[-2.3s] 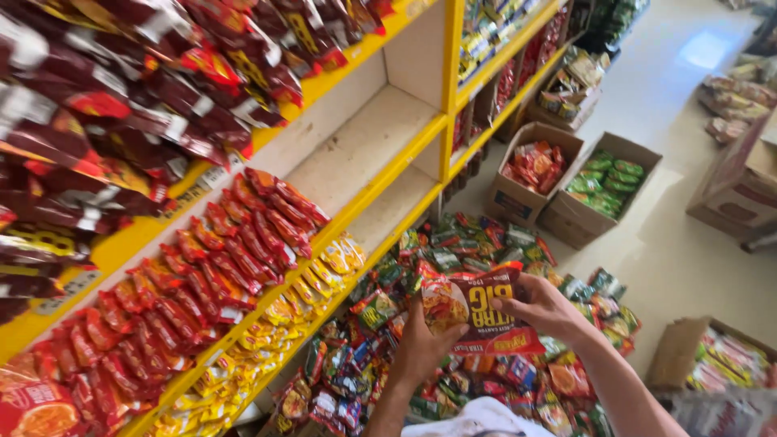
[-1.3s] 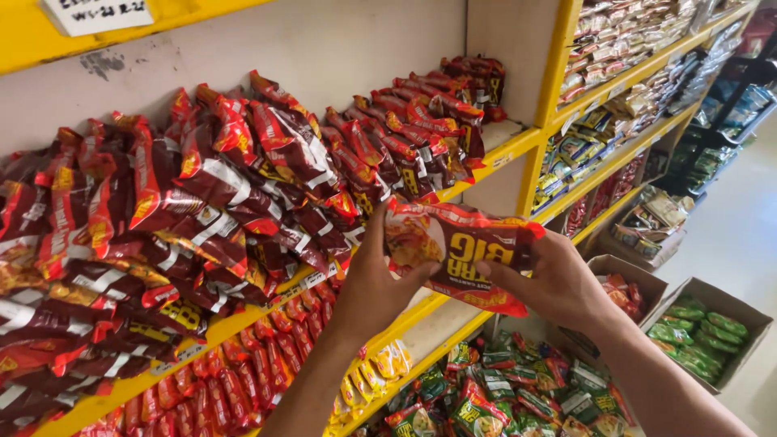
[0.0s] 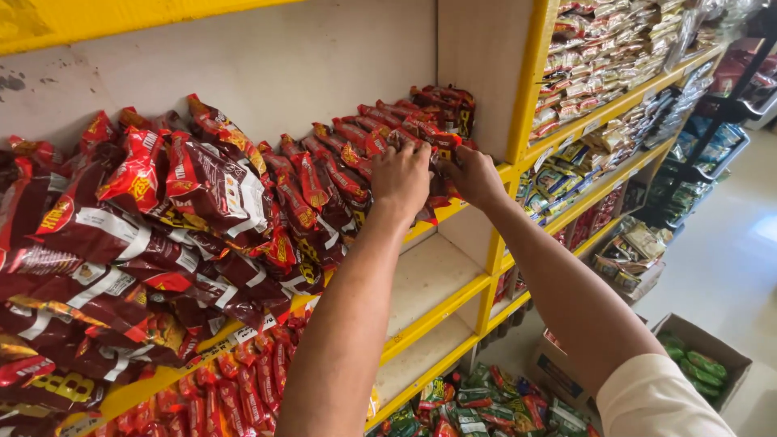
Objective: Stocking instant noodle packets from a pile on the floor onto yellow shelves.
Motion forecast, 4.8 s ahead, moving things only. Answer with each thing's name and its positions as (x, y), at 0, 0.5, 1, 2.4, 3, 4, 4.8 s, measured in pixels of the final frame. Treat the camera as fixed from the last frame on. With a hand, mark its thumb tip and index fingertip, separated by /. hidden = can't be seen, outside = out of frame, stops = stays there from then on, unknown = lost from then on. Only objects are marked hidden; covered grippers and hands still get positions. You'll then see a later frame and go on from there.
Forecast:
maroon Xtra Big noodle packet: (439, 152) (435, 150) (433, 151) (461, 178) stops
left hand: (431, 173)/(426, 144) (416, 157)/(415, 149) (418, 168)/(414, 141) (460, 323)/(457, 291) outside outside outside
right hand: (441, 164)/(456, 165) (439, 166)/(452, 169) (439, 166)/(451, 168) (490, 287)/(495, 267) outside outside outside

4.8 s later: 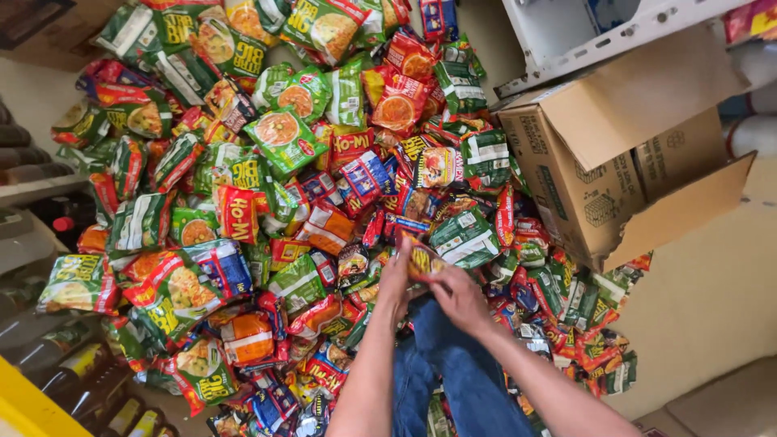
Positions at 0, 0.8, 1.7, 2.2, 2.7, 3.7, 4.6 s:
maroon Xtra Big noodle packet: (419, 257) (404, 293) hidden hidden hidden hidden hidden
left hand: (409, 244)/(411, 252) (378, 287)/(379, 278) unknown
right hand: (435, 281)/(436, 275) (419, 281)/(416, 266) outside unknown

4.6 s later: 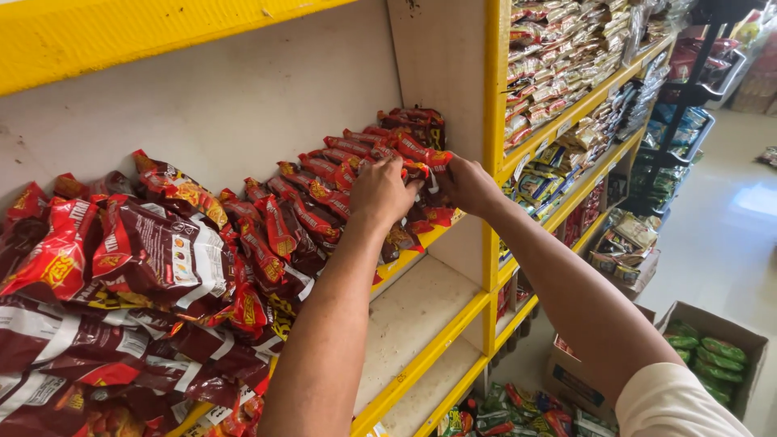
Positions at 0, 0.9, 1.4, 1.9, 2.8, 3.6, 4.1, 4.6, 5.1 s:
maroon Xtra Big noodle packet: (425, 170) (433, 175) (451, 191) stops
left hand: (420, 182)/(401, 168) (426, 191)/(399, 162) (472, 274)/(460, 241) outside outside outside outside outside outside
right hand: (435, 172)/(438, 170) (452, 193)/(453, 160) (496, 247)/(497, 214) (605, 424)/(608, 392) outside outside outside outside outside

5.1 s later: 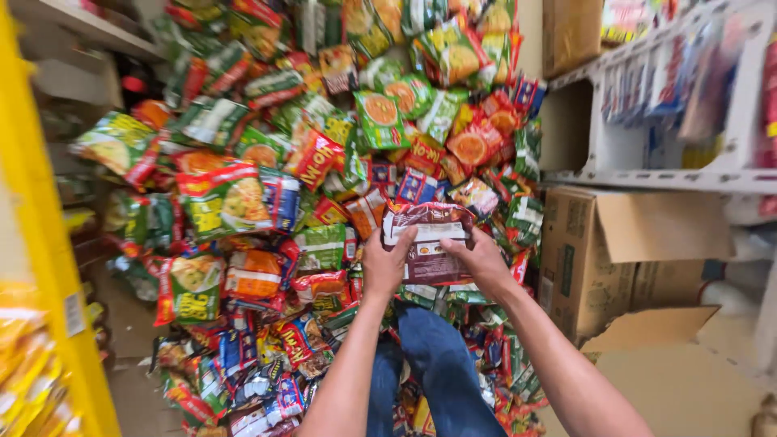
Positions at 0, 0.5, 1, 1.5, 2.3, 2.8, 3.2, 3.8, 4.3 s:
maroon Xtra Big noodle packet: (427, 243) (410, 320) hidden hidden hidden hidden hidden hidden hidden
left hand: (414, 229)/(401, 230) (369, 324)/(358, 292) unknown
right hand: (445, 240)/(443, 227) (450, 326)/(434, 268) unknown

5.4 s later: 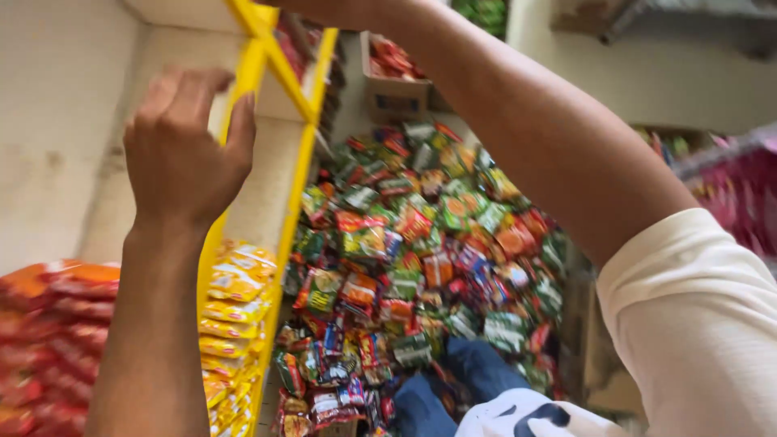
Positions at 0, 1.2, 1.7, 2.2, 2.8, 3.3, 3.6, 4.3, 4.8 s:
dark green Xtra Big noodle packet: hidden (557, 295) (557, 295) (557, 295) (557, 295) (557, 295) (557, 295) (558, 281) (521, 264)
light green noodle packet: hidden hidden hidden hidden hidden hidden hidden (554, 313) (521, 280)
green noodle packet with red edge: hidden (547, 340) (547, 340) (547, 340) (547, 340) (547, 340) (543, 346) (528, 355) (505, 386)
left hand: (248, 108)/(231, 94) (406, 425)/(397, 402) (411, 410)/(404, 390) (412, 401)/(409, 383) (413, 399)/(411, 382) (431, 371)/(430, 360) (543, 317)/(552, 310) (543, 300)/(556, 303) (507, 281)/(514, 273)
right hand: (281, 25)/(304, 48) (512, 425)/(513, 423) (494, 409)/(494, 406) (498, 414)/(496, 412) (501, 409)/(499, 406) (510, 392)/(507, 391) (532, 373)/(544, 377) (518, 369)/(520, 364) (495, 398)/(494, 395)

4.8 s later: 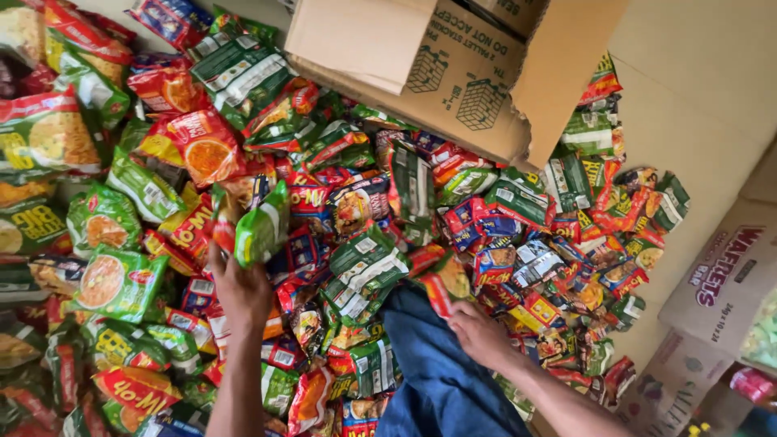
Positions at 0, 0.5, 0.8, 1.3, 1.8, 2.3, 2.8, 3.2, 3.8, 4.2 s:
dark green Xtra Big noodle packet: (226, 218) (292, 292) (289, 323) (289, 323) (289, 323) (289, 323) (289, 323) hidden hidden hidden
light green noodle packet: (262, 226) (272, 326) (293, 366) (346, 375) (352, 368) (377, 378) (350, 342) (369, 344) hidden hidden
green noodle packet with red edge: (444, 284) (461, 311) hidden hidden hidden hidden hidden hidden hidden hidden
green and red noodle packet: (410, 188) (410, 188) (400, 172) (461, 292) (503, 358) (542, 322) (542, 322) hidden hidden hidden
left hand: (256, 264)/(242, 242) (290, 356)/(291, 353) (307, 389)/(305, 383) (346, 398)/(339, 390) (351, 398)/(344, 385) (362, 410)/(363, 384) (322, 362)/(308, 341) (341, 307)/(317, 289) (454, 249)/(458, 238) (465, 242)/(466, 229)
right hand: (454, 325)/(450, 322) (453, 262)/(456, 255) (393, 192)/(413, 157) (490, 305)/(472, 279) (524, 366)/(512, 360) (516, 373)/(509, 368) (534, 392)/(525, 384) (552, 308)/(548, 304) (541, 276)/(544, 268) (542, 267)/(544, 266)

